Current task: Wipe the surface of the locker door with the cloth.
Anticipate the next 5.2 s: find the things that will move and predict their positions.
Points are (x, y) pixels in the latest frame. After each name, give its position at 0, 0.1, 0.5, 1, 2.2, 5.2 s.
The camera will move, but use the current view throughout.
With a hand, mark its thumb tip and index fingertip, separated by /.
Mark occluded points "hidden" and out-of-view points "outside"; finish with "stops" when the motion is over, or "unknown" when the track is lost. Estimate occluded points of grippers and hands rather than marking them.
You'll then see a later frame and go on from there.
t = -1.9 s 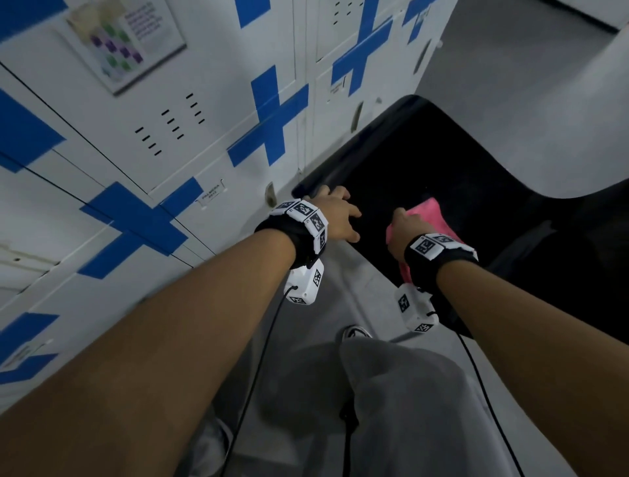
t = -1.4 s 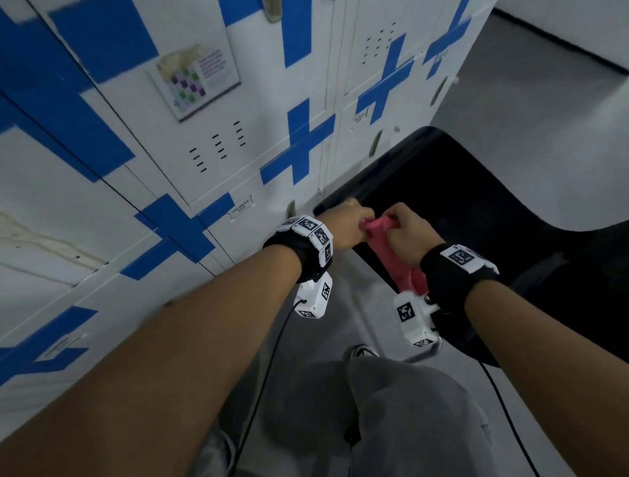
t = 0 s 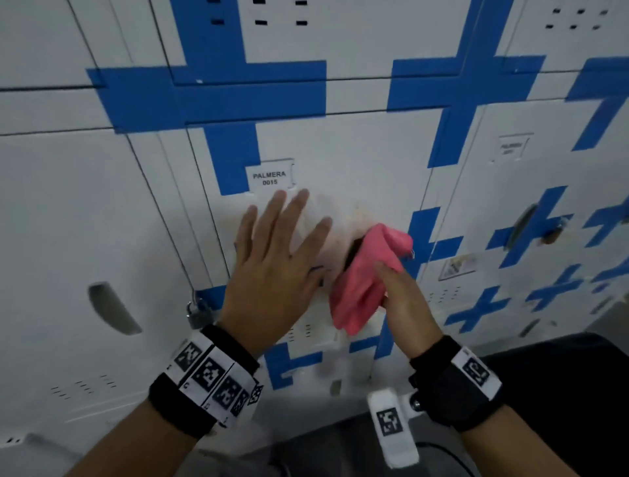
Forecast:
pink cloth: (367, 273) (363, 260) (332, 250) (341, 247) (346, 273) (367, 241)
left hand: (326, 266)/(319, 219) (299, 266)/(291, 195) (280, 256)/(287, 183) (285, 251)/(305, 185) (287, 243)/(312, 186) (290, 250)/(318, 190)
right hand: (375, 261)/(359, 254) (348, 257)/(339, 243) (311, 267)/(333, 227) (318, 266)/(345, 231) (327, 298)/(335, 250) (349, 262)/(354, 221)

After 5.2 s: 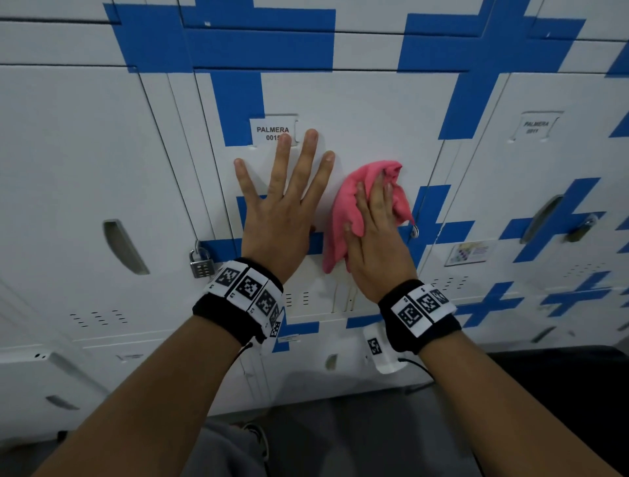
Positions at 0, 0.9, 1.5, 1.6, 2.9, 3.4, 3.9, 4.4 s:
pink cloth: (365, 207) (363, 211) (360, 218) (364, 226) (340, 259) (337, 263) (332, 264) (336, 280)
right hand: (346, 229)/(357, 190) (340, 231)/(352, 189) (327, 246)/(334, 207) (339, 256)/(341, 217) (313, 285)/(317, 246) (306, 292)/(314, 250) (318, 296)/(310, 253) (323, 312)/(320, 270)

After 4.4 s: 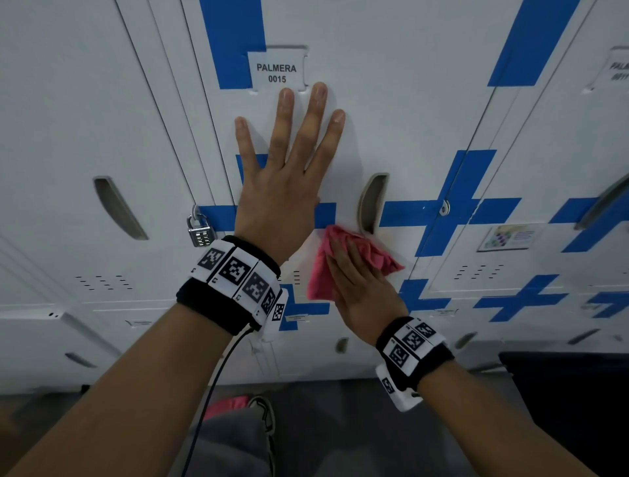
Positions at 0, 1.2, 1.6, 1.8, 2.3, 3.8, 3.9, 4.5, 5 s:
pink cloth: (349, 259) (349, 245) (339, 250) (344, 231) (348, 255) (351, 239) (346, 244) (345, 257) (348, 250)
left hand: (298, 188)/(329, 113) (304, 192)/(330, 116) (302, 188)/(329, 114) (328, 182)/(342, 124) (296, 197)/(345, 129) (320, 202)/(341, 134) stops
right hand: (333, 293)/(331, 246) (325, 266)/(357, 212) (316, 246)/(350, 211) (326, 222)/(361, 179) (368, 233)/(366, 219) (366, 210)/(363, 196) (361, 220)/(355, 211) (357, 249)/(362, 213) (367, 220)/(367, 208)

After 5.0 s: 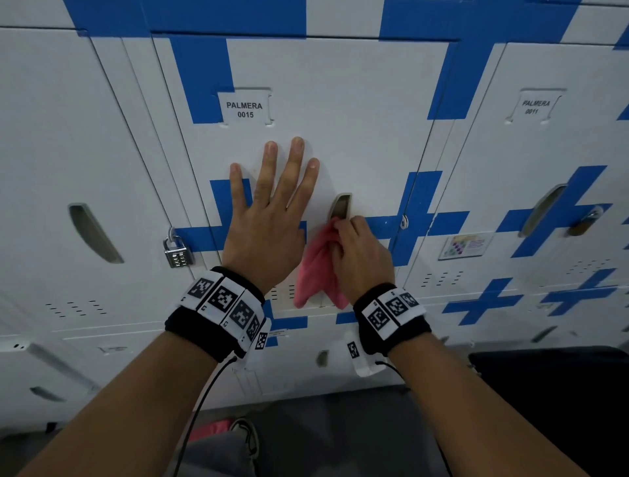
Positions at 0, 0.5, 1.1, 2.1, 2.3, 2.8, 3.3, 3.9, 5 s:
pink cloth: (319, 264) (330, 271) (323, 264) (322, 282) (324, 275) (334, 286) (309, 286) (327, 280) (345, 264)
right hand: (336, 235)/(335, 225) (360, 244)/(369, 247) (329, 263)/(340, 233) (333, 271)/(342, 259) (338, 259)/(344, 254) (348, 270)/(352, 263) (312, 279)/(324, 269) (339, 267)/(344, 260) (353, 256)/(355, 244)

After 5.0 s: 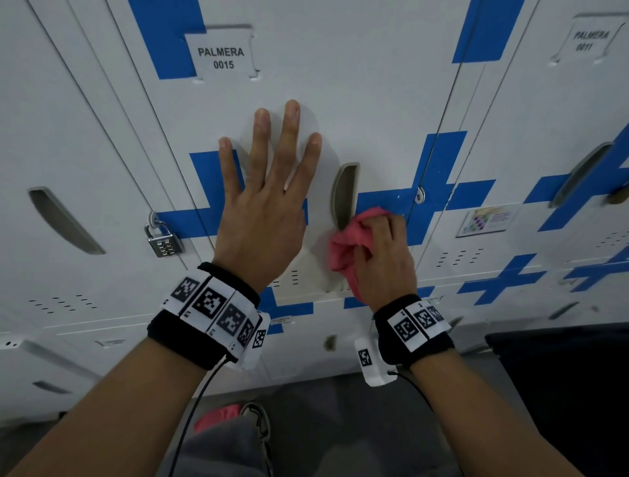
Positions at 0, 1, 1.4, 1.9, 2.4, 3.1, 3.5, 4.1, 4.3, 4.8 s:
pink cloth: (353, 246) (347, 279) (311, 283) (326, 290) (366, 274) (357, 219) (354, 232) (337, 240) (334, 246) (331, 214)
left hand: (284, 201)/(303, 133) (312, 249)/(301, 174) (314, 248)/(302, 173) (314, 247)/(303, 174) (315, 247)/(303, 174) (290, 240)/(304, 176) (293, 240)/(304, 177) (296, 243)/(305, 178) (288, 246)/(305, 177) (290, 250)/(303, 180)
right hand: (362, 237)/(363, 223) (350, 270)/(355, 261) (306, 301)/(313, 274) (313, 305)/(327, 284) (376, 260)/(376, 256) (365, 211)/(379, 190) (357, 236)/(371, 202) (333, 252)/(340, 208) (343, 250)/(341, 213) (339, 194)/(341, 173)

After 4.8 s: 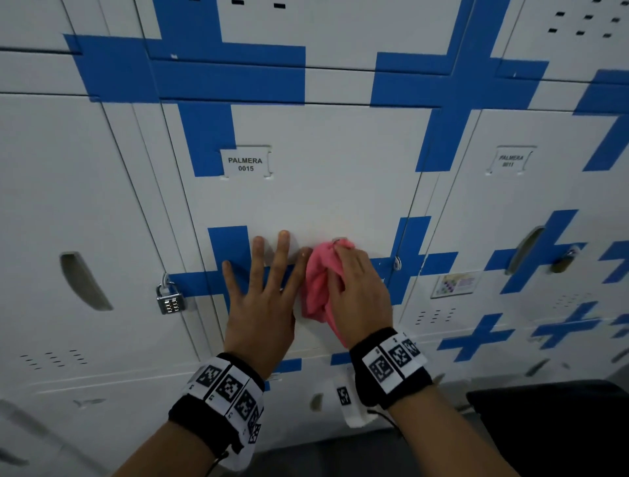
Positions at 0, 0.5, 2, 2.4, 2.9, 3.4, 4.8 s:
pink cloth: (322, 279) (324, 290) (319, 315) (299, 315) (329, 295) (338, 306) (340, 268)
left hand: (284, 309)/(299, 248) (282, 308)/(299, 250) (261, 307)/(286, 254) (272, 305)/(287, 255) (256, 307)/(287, 255) (254, 306)/(288, 254) (270, 306)/(289, 254)
right hand: (330, 263)/(331, 244) (339, 270)/(334, 250) (326, 292)/(328, 294) (295, 329)/(305, 299) (306, 305)/(335, 284) (327, 313)/(336, 296) (336, 264)/(346, 256)

